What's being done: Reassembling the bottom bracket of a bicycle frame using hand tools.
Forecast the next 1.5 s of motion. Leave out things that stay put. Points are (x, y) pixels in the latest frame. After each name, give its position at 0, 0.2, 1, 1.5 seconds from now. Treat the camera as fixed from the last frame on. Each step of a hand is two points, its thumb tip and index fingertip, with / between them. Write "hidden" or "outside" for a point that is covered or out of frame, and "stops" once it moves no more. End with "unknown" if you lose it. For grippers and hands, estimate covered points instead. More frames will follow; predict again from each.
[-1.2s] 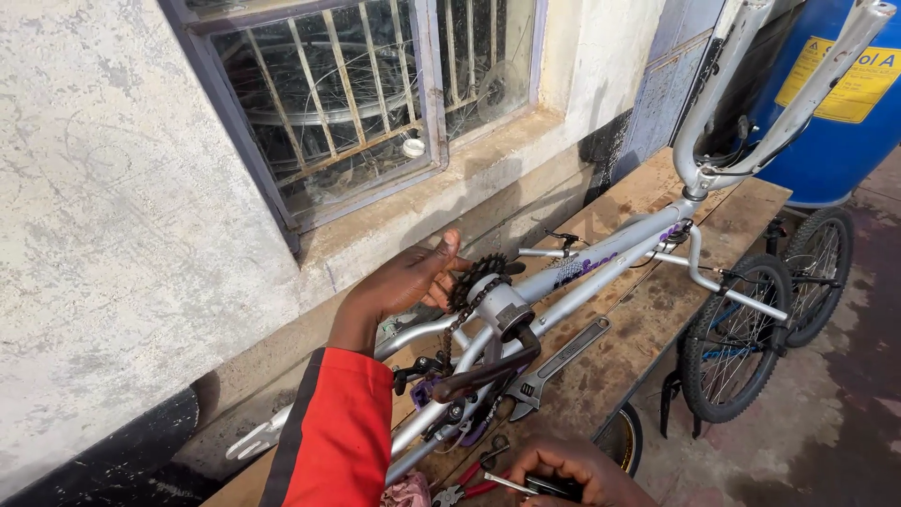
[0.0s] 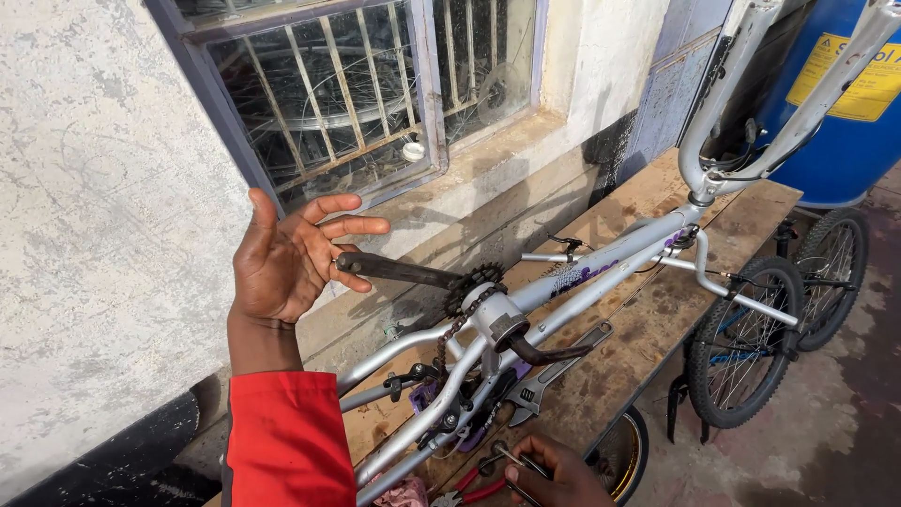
black folding multi-tool: (529, 465) (530, 474) (459, 492) (463, 505)
left hand: (265, 195)/(364, 204) (371, 204)/(444, 197) (493, 261)/(489, 266) (484, 270)/(495, 275)
right hand: (510, 456)/(510, 463) (507, 473)/(514, 480) (460, 492)/(451, 474) (480, 504)/(475, 481)

